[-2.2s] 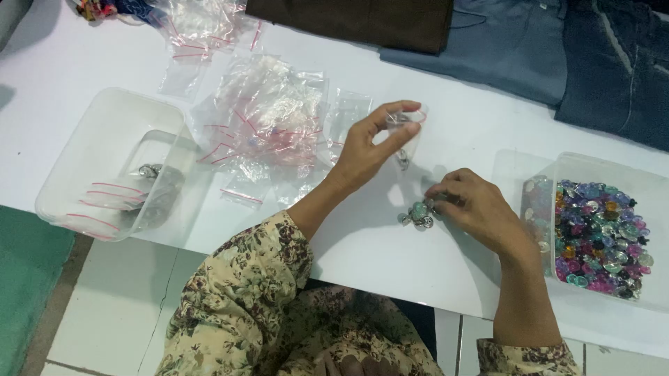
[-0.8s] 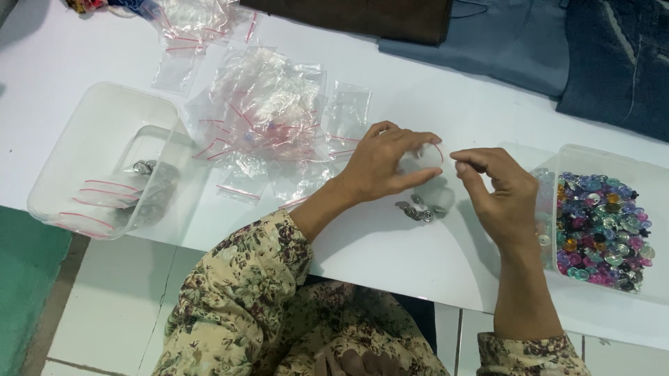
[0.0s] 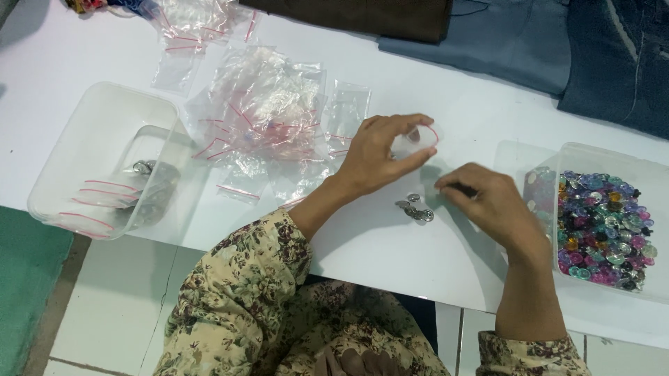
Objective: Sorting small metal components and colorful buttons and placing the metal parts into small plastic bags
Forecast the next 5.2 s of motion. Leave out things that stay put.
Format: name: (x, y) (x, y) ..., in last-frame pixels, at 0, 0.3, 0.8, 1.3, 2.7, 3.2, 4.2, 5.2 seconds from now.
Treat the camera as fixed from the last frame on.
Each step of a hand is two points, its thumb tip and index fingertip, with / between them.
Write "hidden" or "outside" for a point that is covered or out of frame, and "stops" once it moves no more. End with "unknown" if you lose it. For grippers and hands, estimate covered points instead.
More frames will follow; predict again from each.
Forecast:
small clear zip bag with metal buttons: (414, 142) (424, 161) (401, 129) (420, 151) (419, 163) (410, 141) (415, 142) (423, 157)
silver metal button: (414, 197) (414, 197) (415, 197) (456, 158) hidden hidden hidden hidden
silver metal button: hidden hidden hidden (425, 216) (425, 216) (425, 216) (425, 216) (459, 164)
left hand: (432, 153)/(430, 119) (439, 176)/(439, 144) (417, 131)/(415, 99) (435, 164)/(435, 129) (435, 176)/(437, 141) (431, 152)/(433, 118) (430, 156)/(434, 123) (436, 173)/(441, 140)
right hand: (443, 189)/(437, 183) (449, 169)/(449, 155) (418, 204)/(416, 189) (454, 161)/(452, 152) (451, 161)/(453, 152) (443, 181)/(445, 168) (433, 203)/(428, 192) (460, 167)/(460, 158)

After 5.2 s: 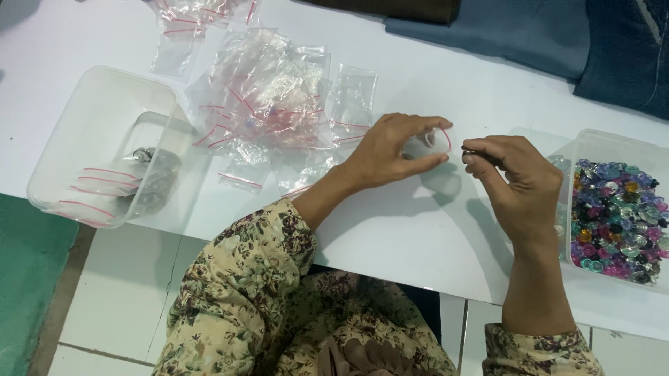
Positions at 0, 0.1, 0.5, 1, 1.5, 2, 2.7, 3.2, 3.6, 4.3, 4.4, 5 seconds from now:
small clear zip bag with metal buttons: (430, 144) (431, 149) (434, 152) (429, 147) (458, 131) (464, 129) (449, 132) (456, 138) (459, 141) (451, 143) (447, 146) (379, 153)
left hand: (443, 161)/(449, 126) (445, 167)/(452, 132) (448, 173)/(454, 135) (447, 146)/(429, 123) (445, 158)/(443, 141) (448, 159)/(449, 137) (441, 141)/(443, 136) (444, 150)/(442, 146) (446, 153)/(445, 152) (446, 154)/(437, 154) (446, 152)/(433, 156) (366, 162)/(372, 153)
right hand: (468, 155)/(468, 145) (468, 152)/(471, 142) (460, 156)/(463, 142) (418, 171)/(438, 151) (460, 146)/(453, 148) (455, 145)/(454, 149) (442, 156)/(446, 150) (445, 151)/(449, 153) (453, 145)/(456, 146) (453, 145)/(458, 151) (455, 143)/(461, 151) (395, 163)/(396, 155)

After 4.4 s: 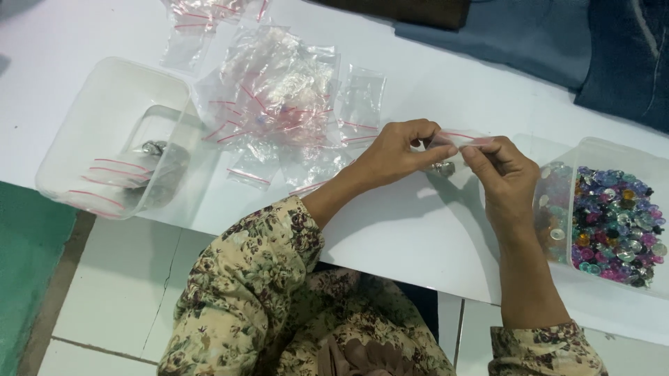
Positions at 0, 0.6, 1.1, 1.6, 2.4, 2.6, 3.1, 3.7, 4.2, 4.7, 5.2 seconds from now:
small clear zip bag with metal buttons: (454, 148) (394, 149) (197, 79) (172, 131) (124, 149) stops
silver metal button: hidden hidden hidden hidden hidden hidden hidden hidden (436, 186) (424, 183) (414, 181)
silver metal button: hidden hidden hidden hidden hidden hidden hidden hidden (451, 201) (428, 189) (428, 189)
left hand: (455, 154)/(442, 157) (381, 160)/(385, 151) (109, 190)/(129, 164) (130, 180)/(135, 173) (375, 190)/(390, 186) (529, 223)/(539, 222) (565, 183)/(563, 193) (600, 199)/(603, 197) (432, 180)/(439, 178) (418, 175)/(422, 171) (575, 186)/(594, 195)
right hand: (462, 146)/(467, 153) (406, 162)/(407, 155) (171, 95)/(182, 87) (139, 139)/(142, 135) (398, 195)/(392, 173) (572, 223)/(567, 205) (603, 228)/(597, 213) (618, 215)/(616, 206) (456, 204)/(454, 200) (445, 197)/(441, 190) (625, 223)/(623, 211)

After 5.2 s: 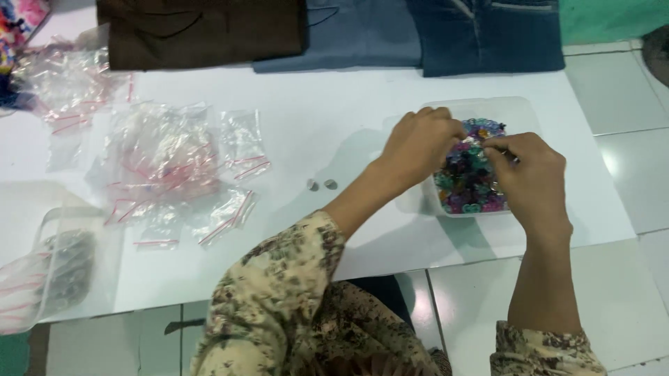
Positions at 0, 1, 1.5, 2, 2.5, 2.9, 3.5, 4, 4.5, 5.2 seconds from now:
silver metal button: hidden hidden hidden (327, 187) (319, 195) (314, 200) stops
silver metal button: hidden hidden hidden (355, 199) (335, 200) (329, 194) stops
left hand: (443, 137)/(461, 138) (472, 138)/(472, 140) (464, 144)/(456, 159) (321, 190)/(323, 189) (319, 196)/(318, 190) (418, 177)/(425, 176) (483, 171)/(483, 178) (480, 168)/(475, 159) (322, 161)/(317, 157) (329, 157)/(330, 150)
right hand: (487, 152)/(483, 143) (506, 146)/(503, 142) (505, 142)/(499, 139) (357, 194)/(349, 193) (342, 195)/(335, 189) (473, 174)/(474, 165) (511, 173)/(504, 168) (500, 161)/(496, 155) (343, 174)/(341, 173) (349, 177)/(346, 172)

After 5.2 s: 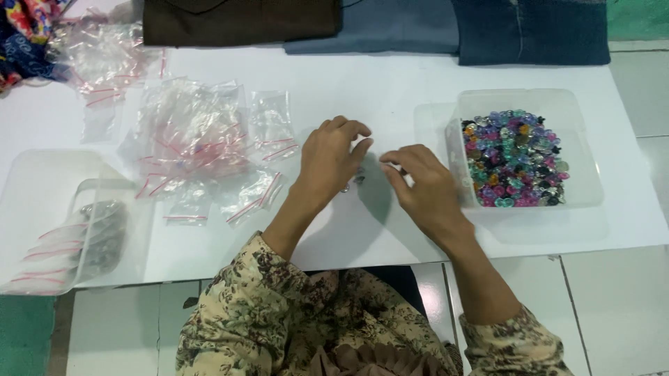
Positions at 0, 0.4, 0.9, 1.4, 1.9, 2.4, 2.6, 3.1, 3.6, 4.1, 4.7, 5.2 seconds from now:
silver metal button: hidden hidden hidden hidden hidden hidden hidden (360, 196) (349, 196) (340, 197) stops
silver metal button: hidden hidden hidden hidden hidden hidden hidden (393, 200) (366, 196) stops
left hand: (365, 142)/(365, 135) (493, 134)/(510, 131) (504, 126)/(507, 136) (502, 135)/(503, 142) (498, 139)/(500, 148) (515, 145)/(513, 148) (512, 149)/(503, 152) (358, 196)/(350, 193) (344, 192)/(344, 184) (501, 175)/(504, 174) (540, 140)/(543, 139) (528, 141)/(544, 131)
right hand: (385, 164)/(383, 157) (539, 144)/(537, 135) (550, 155)/(527, 146) (551, 161)/(548, 174) (545, 150)/(536, 143) (551, 147)/(541, 138) (548, 146)/(539, 135) (397, 198)/(386, 190) (374, 196)/(365, 188) (555, 168)/(551, 158) (548, 154)/(547, 146) (559, 153)/(547, 139)

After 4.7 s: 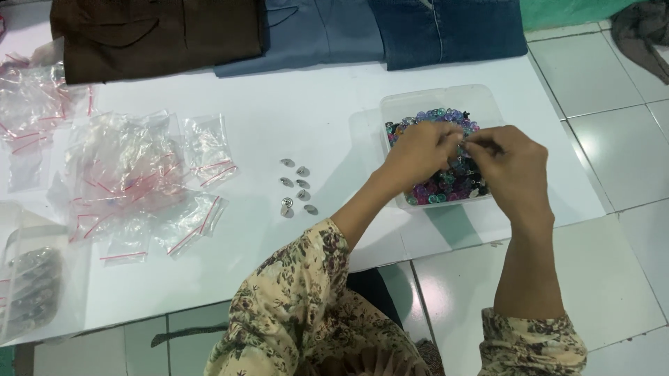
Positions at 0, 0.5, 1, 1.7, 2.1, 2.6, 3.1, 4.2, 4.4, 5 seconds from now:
empty clear zip bag with red strip: (209, 149) (209, 149) (209, 149) (209, 149) (209, 149) (209, 149) (236, 146) (258, 144) (272, 133) (249, 160)
second empty clear zip bag: hidden hidden hidden hidden hidden hidden hidden (198, 138) (190, 134) (152, 150)
silver metal button: hidden (457, 139) (408, 132) hidden hidden hidden (264, 160) (264, 160) (264, 160) hidden
left hand: (458, 136)/(464, 134) (448, 138)/(462, 127) (404, 134)/(423, 121) (289, 157)/(295, 148) (244, 141)/(248, 129) (165, 137)/(162, 118) (161, 133)/(172, 108) (260, 157)/(244, 126) (245, 161)/(239, 144) (264, 178)/(257, 136)
right hand: (469, 148)/(467, 140) (485, 144)/(474, 133) (464, 141)/(460, 136) (302, 158)/(299, 155) (276, 155)/(273, 149) (223, 177)/(226, 175) (241, 133)/(241, 135) (263, 135)/(267, 132) (287, 115)/(291, 113) (258, 159)/(249, 161)

